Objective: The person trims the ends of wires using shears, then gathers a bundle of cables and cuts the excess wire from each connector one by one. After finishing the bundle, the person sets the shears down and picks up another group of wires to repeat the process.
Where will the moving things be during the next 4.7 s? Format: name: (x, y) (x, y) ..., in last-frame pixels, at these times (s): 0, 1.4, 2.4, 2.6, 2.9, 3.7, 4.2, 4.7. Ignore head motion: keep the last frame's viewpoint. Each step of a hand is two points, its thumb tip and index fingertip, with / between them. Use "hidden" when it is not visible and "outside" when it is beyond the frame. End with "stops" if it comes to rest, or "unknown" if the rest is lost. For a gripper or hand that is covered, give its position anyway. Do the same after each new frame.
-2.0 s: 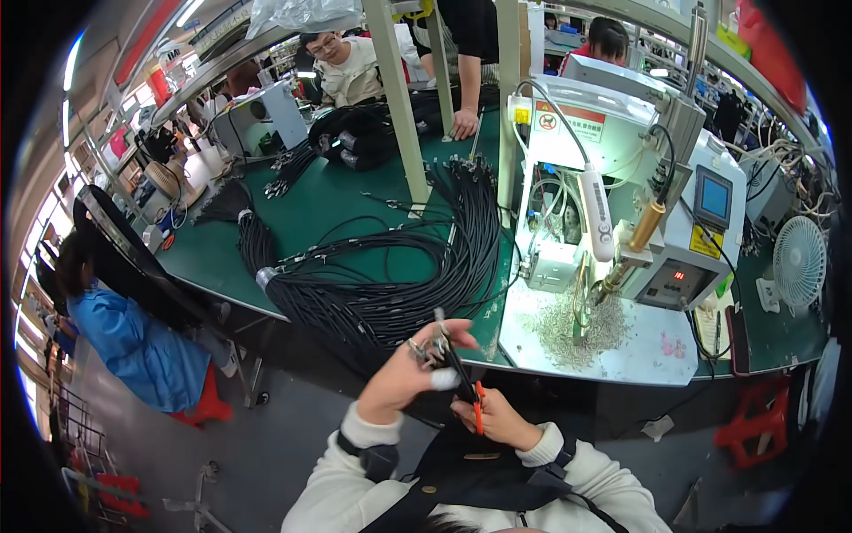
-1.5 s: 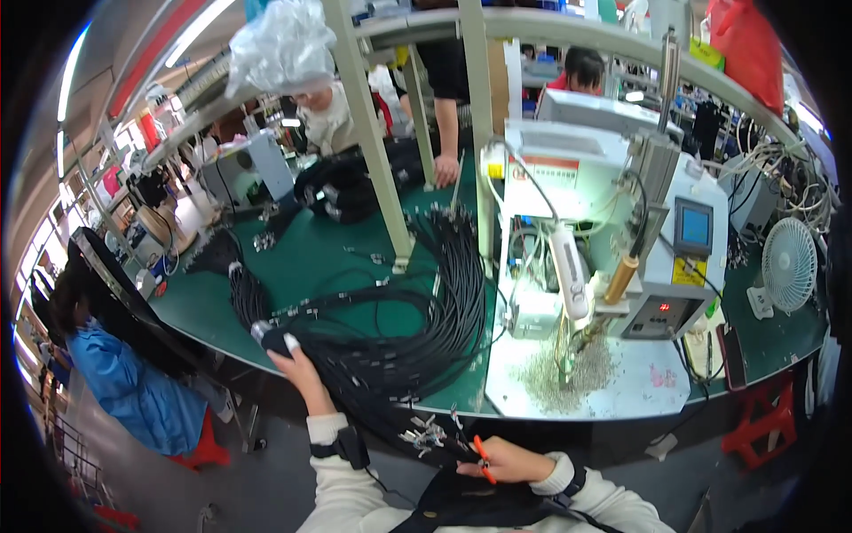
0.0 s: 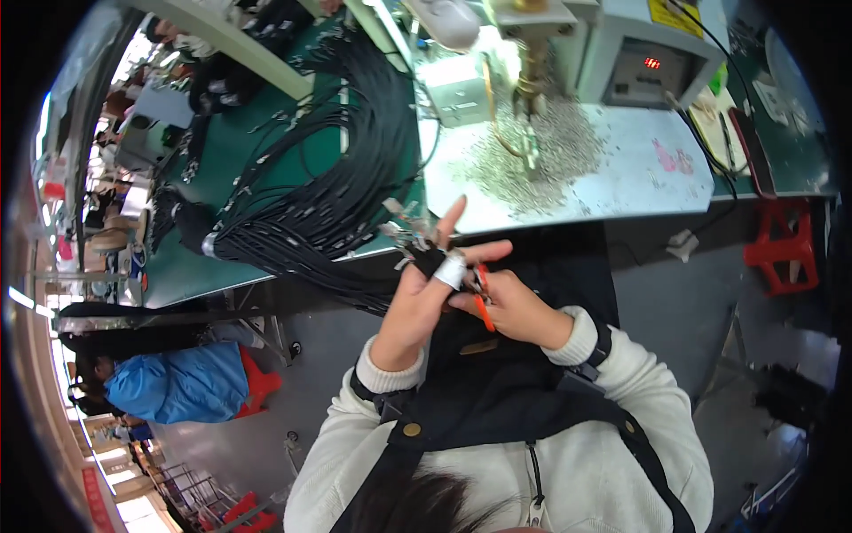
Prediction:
orange-handled shears: (482, 293) (494, 294) (545, 289) (535, 282) (510, 272) (593, 310) (582, 249) (553, 233)
bunch of black cables with metal connectors: (426, 259) (453, 273) (420, 262) (461, 266) (424, 245) (472, 259) (482, 253) (459, 252)
left hand: (464, 258)/(473, 216) (258, 241)/(312, 182) (463, 262)/(478, 234) (491, 272)/(510, 246) (472, 238)/(492, 223) (508, 265)/(516, 233) (511, 258)/(526, 242) (502, 253)/(495, 232)
right hand: (455, 304)/(458, 293) (461, 298)/(484, 298) (500, 279)/(496, 270) (500, 280)/(495, 270) (512, 275)/(510, 265) (525, 290)/(519, 226) (530, 250)/(519, 212) (525, 230)/(534, 252)

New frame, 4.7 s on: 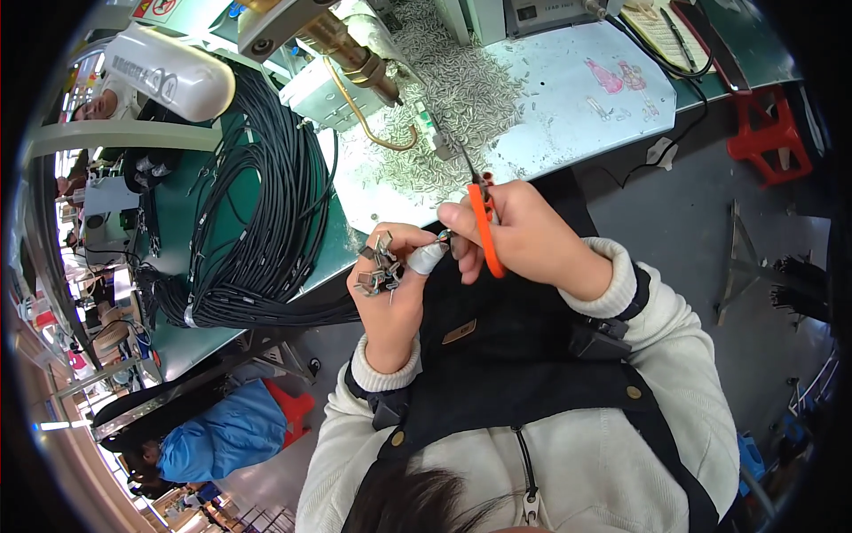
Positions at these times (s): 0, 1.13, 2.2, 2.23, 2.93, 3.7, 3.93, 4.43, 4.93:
orange-handled shears: (482, 213) (482, 280) (486, 223) (494, 214) (456, 104) (486, 139) (485, 165) (454, 100) (450, 105)
bunch of black cables with metal connectors: (385, 269) (387, 260) (363, 199) (366, 188) (356, 153) (361, 188) (359, 216) (355, 149) (357, 149)
left hand: (434, 251)/(419, 232) (439, 254)/(428, 237) (403, 191)/(405, 180) (403, 182)/(406, 171) (395, 143)/(399, 140) (404, 188)/(411, 171) (411, 207)/(410, 187) (404, 140)/(401, 135) (400, 140)/(390, 138)
right hand: (447, 223)/(468, 241) (466, 247)/(460, 241) (460, 226)/(484, 223) (461, 216)/(483, 214) (430, 119)/(444, 126) (444, 157)/(447, 164) (443, 182)/(451, 190) (432, 114)/(446, 127) (426, 118)/(449, 129)

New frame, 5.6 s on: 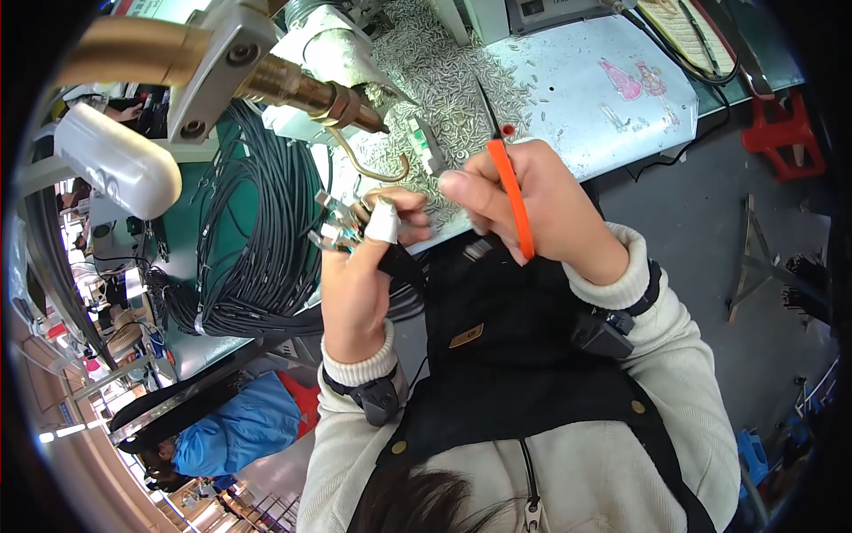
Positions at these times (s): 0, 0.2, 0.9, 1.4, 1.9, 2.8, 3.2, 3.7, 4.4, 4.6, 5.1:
orange-handled shears: (505, 167) (480, 209) (480, 298) (485, 302) (492, 257) (477, 245) (451, 111) (448, 116) (483, 219) (464, 212) (478, 212)
bunch of black cables with metal connectors: (346, 229) (397, 269) (366, 268) (371, 271) (397, 310) (360, 229) (355, 170) (349, 176) (369, 249) (415, 279) (392, 297)
left hand: (404, 213)/(408, 189) (442, 253)/(441, 233) (419, 268)/(413, 245) (429, 275)/(421, 251) (429, 264)/(415, 252) (404, 219)/(405, 204) (387, 158)/(396, 149) (390, 159)/(392, 162) (419, 231)/(424, 206) (446, 265)/(451, 245) (441, 263)/(429, 237)
right hand: (443, 186)/(453, 195) (434, 213)/(452, 223) (455, 250)/(423, 238) (462, 248)/(451, 238) (453, 248)/(453, 238) (458, 256)/(481, 252) (428, 135)/(448, 142) (417, 136)/(445, 147) (436, 203)/(439, 179) (433, 234)/(436, 215) (449, 226)/(471, 240)

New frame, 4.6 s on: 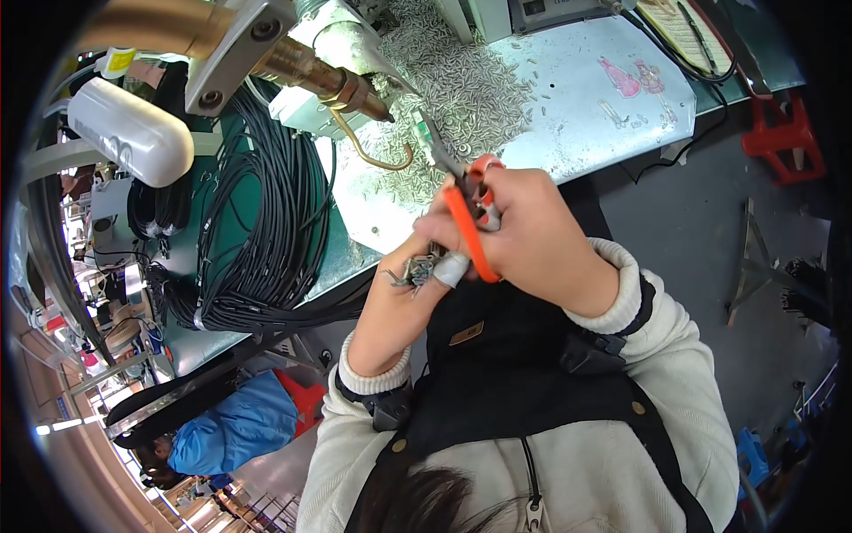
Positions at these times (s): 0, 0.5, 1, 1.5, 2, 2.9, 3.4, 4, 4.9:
orange-handled shears: (469, 203) (482, 204) (487, 202) (488, 304) (503, 244) (497, 210) (452, 111) (454, 119) (496, 211)
bunch of black cables with metal connectors: (418, 269) (395, 286) (388, 276) (381, 264) (384, 281) (365, 186) (357, 165) (354, 170) (387, 268)
left hand: (449, 255)/(455, 237) (445, 254)/(433, 228) (434, 250)/(423, 244) (431, 258)/(427, 243) (436, 252)/(422, 236) (405, 176)/(405, 166) (395, 152)/(395, 147) (397, 159)/(397, 156) (440, 262)/(437, 244)
right hand: (437, 224)/(441, 205) (453, 216)/(474, 232) (447, 232)/(467, 271) (477, 245)/(463, 236) (459, 239)/(458, 233) (456, 222)/(470, 227) (427, 131)/(447, 137) (428, 139)/(450, 144) (460, 234)/(464, 220)

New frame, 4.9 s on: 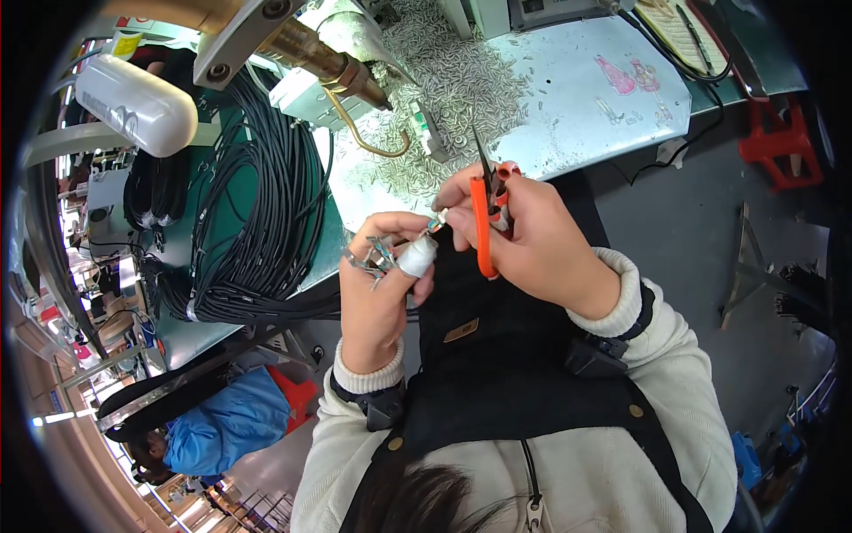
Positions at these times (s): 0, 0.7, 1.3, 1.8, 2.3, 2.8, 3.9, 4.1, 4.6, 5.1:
orange-handled shears: (489, 203) (475, 290) (476, 280) (508, 238) (479, 235) (449, 99) (468, 180) (452, 225) (487, 215) (500, 264)
bunch of black cables with metal connectors: (379, 257) (383, 255) (385, 264) (371, 252) (366, 208) (354, 150) (355, 234) (404, 247) (393, 266) (410, 248)
left hand: (433, 252)/(430, 235) (429, 254)/(421, 240) (435, 244)/(425, 231) (424, 251)/(419, 227) (408, 207)/(410, 191) (388, 142)/(391, 140) (404, 210)/(413, 187) (441, 240)/(444, 215) (442, 250)/(437, 242) (456, 249)/(450, 243)
right hand: (452, 225)/(457, 211) (455, 247)/(447, 231) (462, 236)/(452, 222) (456, 250)/(468, 233) (460, 244)/(484, 238) (425, 122)/(441, 133) (447, 183)/(453, 162) (442, 227)/(442, 204) (451, 219)/(467, 257) (481, 248)/(464, 236)

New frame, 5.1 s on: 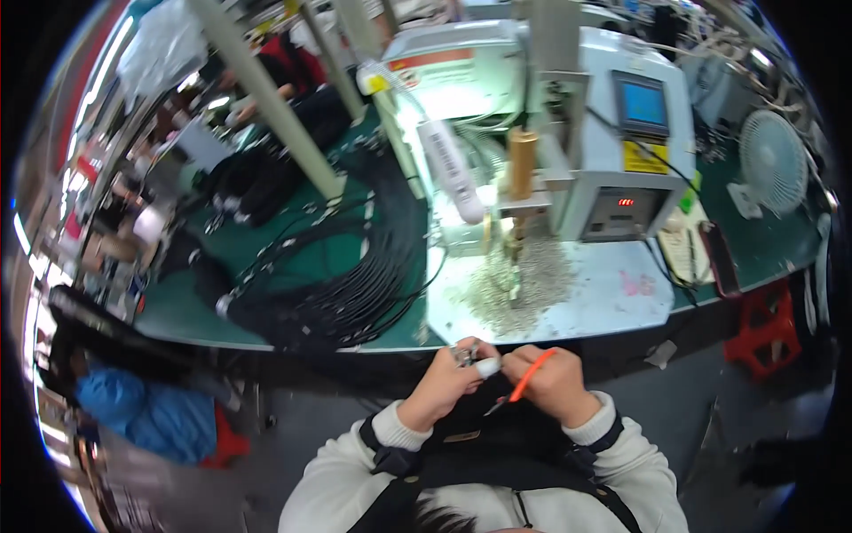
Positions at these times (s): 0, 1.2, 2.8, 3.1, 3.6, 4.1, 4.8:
orange-handled shears: (520, 385) (541, 373) (529, 268) (527, 269) (525, 272) (516, 341) (511, 384)
bunch of black cables with metal connectors: (465, 356) (455, 361) (463, 277) (459, 278) (459, 277) (471, 336) (462, 340)
left hand: (496, 367)/(492, 362) (485, 363)/(482, 354) (484, 280)/(486, 279) (483, 284)/(481, 280) (487, 286)/(485, 283) (493, 333)/(496, 325) (485, 352)/(485, 345)
right hand: (511, 372)/(505, 360) (505, 364)/(506, 352) (513, 276)/(519, 289) (512, 276)/(516, 288) (510, 279)/(514, 287) (509, 319)/(514, 314) (506, 354)/(506, 342)

